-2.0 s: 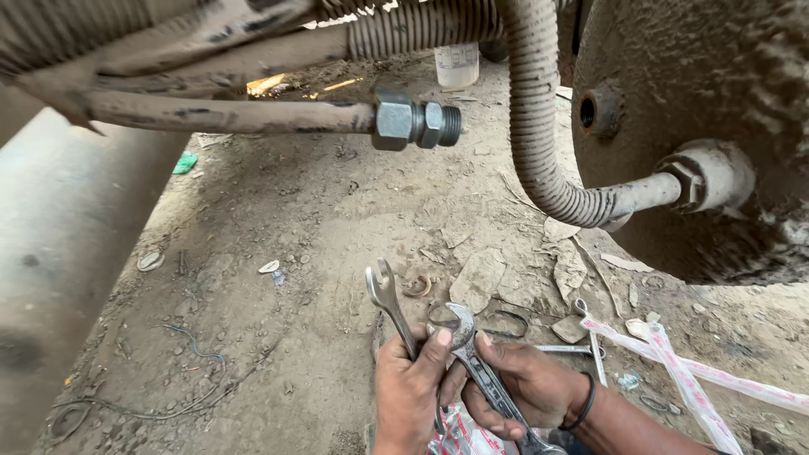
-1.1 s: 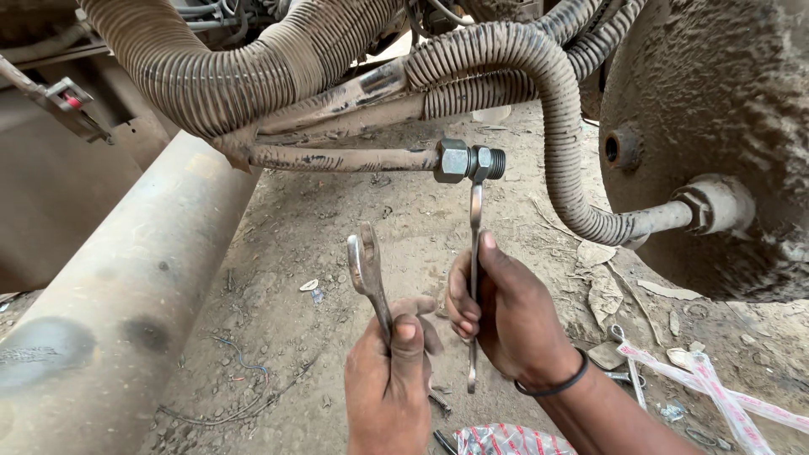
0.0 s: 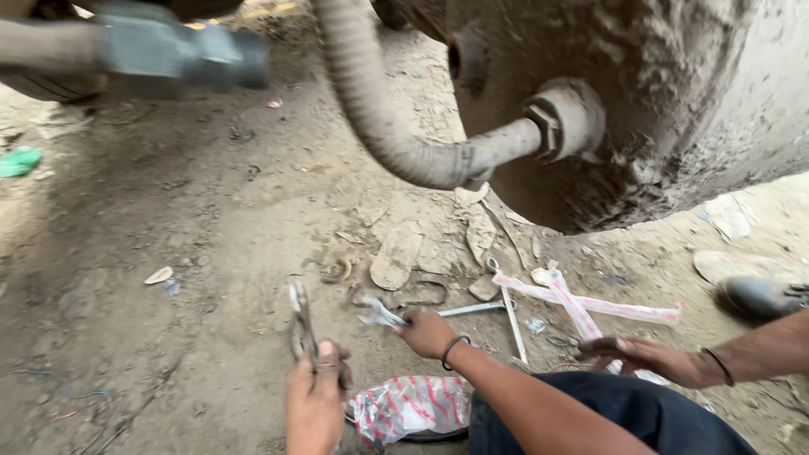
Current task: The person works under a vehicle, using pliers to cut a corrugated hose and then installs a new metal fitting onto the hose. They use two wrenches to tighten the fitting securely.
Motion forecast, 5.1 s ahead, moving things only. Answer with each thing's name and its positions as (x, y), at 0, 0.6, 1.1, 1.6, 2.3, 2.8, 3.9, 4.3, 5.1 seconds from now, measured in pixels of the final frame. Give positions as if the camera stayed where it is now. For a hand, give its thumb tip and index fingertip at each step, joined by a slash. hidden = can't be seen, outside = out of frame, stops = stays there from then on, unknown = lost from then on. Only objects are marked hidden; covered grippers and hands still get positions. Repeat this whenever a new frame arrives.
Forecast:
large dark open-end wrench: (311, 348) (350, 370) (340, 369) (337, 370) (349, 377) (276, 340) (269, 343) (247, 294) (232, 236)
silver embossed open-end wrench: (417, 329) (422, 344) stops
long offset ring spanner: (511, 313) (502, 290) (429, 264) (335, 282) (353, 275) (328, 304) (236, 245) (257, 219) (258, 203)
left hand: (331, 344)/(349, 357) (347, 353)/(375, 364) (343, 351)/(365, 360) (341, 347)/(363, 355) (382, 366)/(385, 360) (301, 317)/(298, 320) (275, 354)/(310, 319) (261, 303)/(295, 279) (256, 264)/(294, 290)
right hand: (391, 327)/(401, 325) (510, 310)/(513, 312) (430, 274)/(440, 277) (376, 279)/(354, 284) (393, 262)/(375, 254) (371, 280)/(373, 305) (347, 207)/(317, 231) (365, 187)/(316, 207) (348, 165)/(301, 178)

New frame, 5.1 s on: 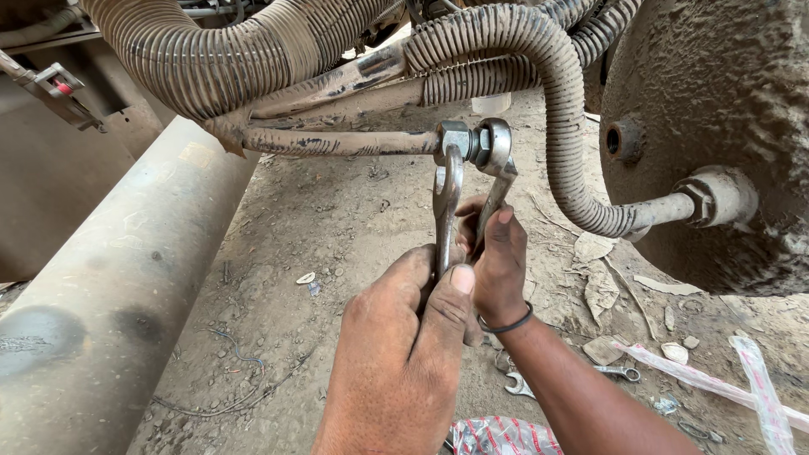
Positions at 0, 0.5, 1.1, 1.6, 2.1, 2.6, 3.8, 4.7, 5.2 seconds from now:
large dark open-end wrench: (444, 253) (441, 257) (447, 261) (443, 270) (446, 277) (348, 384) (538, 264) (482, 277) (477, 275)
long offset ring spanner: (484, 234) (489, 237) (490, 246) (488, 249) (490, 248) (486, 251) hidden (495, 246) (500, 246)
left hand: (461, 273)/(473, 297) (460, 269)/(460, 295) (467, 276)/(474, 272) (470, 247)/(477, 305) (461, 263)/(480, 311) (386, 378)/(380, 336) (554, 247)/(492, 261) (509, 372)/(518, 303) (522, 416)/(452, 295)
right hand: (508, 213)/(461, 218) (511, 219)/(465, 236) (514, 229)/(468, 256) (511, 230)/(457, 265) (513, 232)/(459, 260) (513, 230)/(466, 259) (501, 227)/(455, 254) (516, 236)/(476, 268) (519, 236)/(479, 268)

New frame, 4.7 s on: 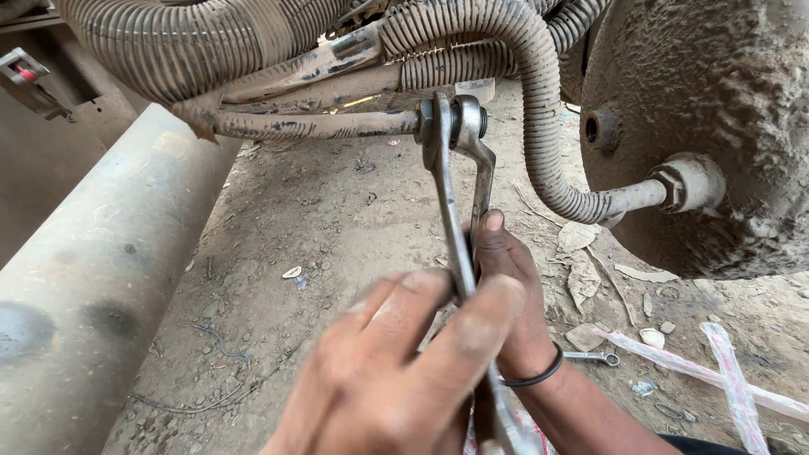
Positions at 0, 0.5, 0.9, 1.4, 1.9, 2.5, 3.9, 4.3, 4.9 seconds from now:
large dark open-end wrench: (460, 259) (459, 261) (445, 250) (420, 241) (407, 194) (434, 274) (443, 250) (434, 243) (431, 228)
long offset ring spanner: (478, 234) (483, 234) (491, 240) (480, 257) (497, 263) (501, 259) (496, 258) (495, 258) (500, 263)
metal hex hose fitting: (449, 121) (457, 120) (458, 117) (451, 117) (453, 108) (453, 115) (453, 114) (455, 114) (461, 108)
left hand: (486, 350)/(495, 283) (502, 395)/(435, 282) (475, 336)/(464, 328) (433, 276)/(426, 285) (406, 213)/(399, 212) (447, 327)/(440, 332) (458, 294)/(475, 320) (453, 293)/(468, 314) (447, 261)/(442, 281)
right hand: (498, 224)/(460, 257) (501, 224)/(462, 256) (511, 216)/(475, 261) (508, 206)/(470, 259) (519, 198)/(489, 263) (521, 210)/(485, 266) (518, 210)/(480, 262) (515, 212)/(478, 265) (524, 203)/(492, 263)

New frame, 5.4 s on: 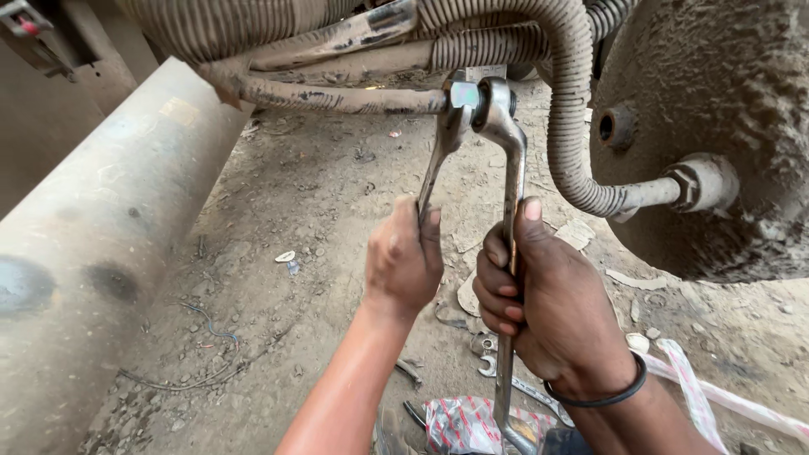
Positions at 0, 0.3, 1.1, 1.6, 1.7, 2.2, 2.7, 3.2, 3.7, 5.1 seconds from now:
large dark open-end wrench: (426, 190) (435, 234) (453, 227) (449, 209) (441, 201) (433, 201) (447, 242) (455, 225) (451, 223) (443, 200)
long offset ring spanner: (509, 259) (510, 253) (505, 252) (514, 254) (512, 255) (512, 259) (501, 247) (500, 241) (501, 247) (518, 248)
metal hex hose fitting: (477, 101) (478, 98) (480, 96) (483, 92) (481, 93) (479, 93) (478, 97) (478, 97) (479, 96) (483, 83)
left hand: (435, 211)/(428, 214) (449, 260)/(443, 273) (474, 262)/(492, 296) (463, 244)/(459, 259) (450, 229)/(447, 239) (442, 222)/(436, 222) (468, 279)/(480, 300) (476, 255)/(494, 289) (466, 254)/(491, 283) (454, 234)/(445, 245)
right hand: (540, 199)/(502, 262) (538, 199)/(497, 256) (534, 201)/(491, 252) (545, 194)/(504, 254) (543, 196)/(504, 256) (545, 195)/(505, 258) (528, 199)/(488, 254) (529, 201)/(480, 257) (534, 203)/(485, 254) (538, 286)/(508, 344)

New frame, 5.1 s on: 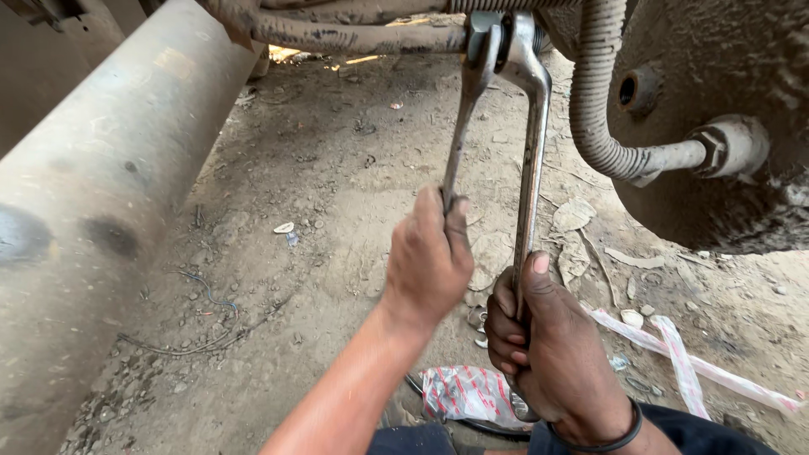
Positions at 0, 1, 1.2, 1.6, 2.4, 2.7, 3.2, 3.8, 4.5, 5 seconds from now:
large dark open-end wrench: (453, 164) (459, 209) (468, 207) (475, 196) (473, 185) (463, 170) (447, 146) (456, 201) (469, 187) (471, 180)
long offset ring spanner: (527, 215) (522, 210) (518, 210) (518, 208) (526, 208) (523, 215) (528, 221) (520, 208) (507, 209) (514, 210)
left hand: (462, 200)/(452, 212) (474, 249)/(477, 287) (493, 248)/(503, 295) (505, 218)/(526, 270) (503, 222)/(509, 257) (476, 204)/(474, 223) (454, 179)/(450, 185) (476, 241)/(482, 285) (496, 216)/(514, 258) (495, 214)/(507, 247)
right hand: (546, 253)/(513, 310) (534, 258)/(501, 312) (531, 258)/(495, 309) (534, 257)/(505, 308) (536, 253)/(483, 272) (540, 253)/(501, 301) (550, 261)/(520, 330) (530, 258)/(496, 306) (507, 259)/(487, 299) (522, 261)/(467, 288)

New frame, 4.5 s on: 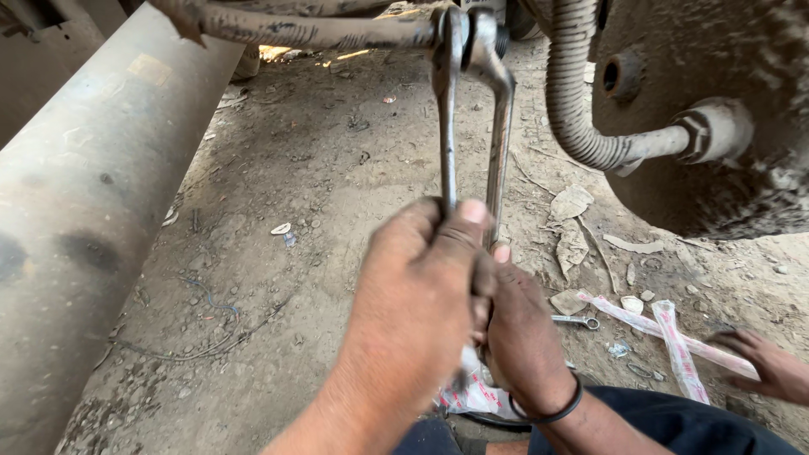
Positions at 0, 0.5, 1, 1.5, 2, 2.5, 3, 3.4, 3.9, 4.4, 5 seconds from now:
large dark open-end wrench: (449, 183) (450, 175) (437, 156) (420, 145) (438, 213) (437, 187) (442, 185) (439, 184) (438, 185) (445, 188) (444, 150)
long offset ring spanner: (494, 202) (501, 203) (506, 205) (506, 219) (497, 208) (493, 204) (491, 206) (491, 208) (488, 208) (494, 216) (507, 211)
metal hex hose fitting: (466, 35) (474, 34) (471, 31) (467, 33) (468, 44) (467, 41) (467, 45) (468, 48) (467, 48) (472, 53) (479, 29)
left hand: (477, 212)/(497, 254) (476, 209)/(490, 242) (452, 187)/(445, 196) (426, 177)/(422, 174) (446, 249)/(461, 287) (459, 209)/(472, 256) (462, 202)/(473, 247) (458, 202)/(471, 245) (457, 203)/(469, 244) (458, 210)/(475, 242) (459, 184)/(455, 201)
right hand: (497, 253)/(477, 294) (510, 254)/(457, 284) (527, 254)/(499, 316) (528, 270)/(501, 335) (509, 258)/(478, 310) (506, 255)/(474, 306) (505, 256)/(462, 300) (507, 257)/(469, 311) (506, 259)/(457, 303) (507, 263)/(462, 294) (526, 254)/(497, 314)

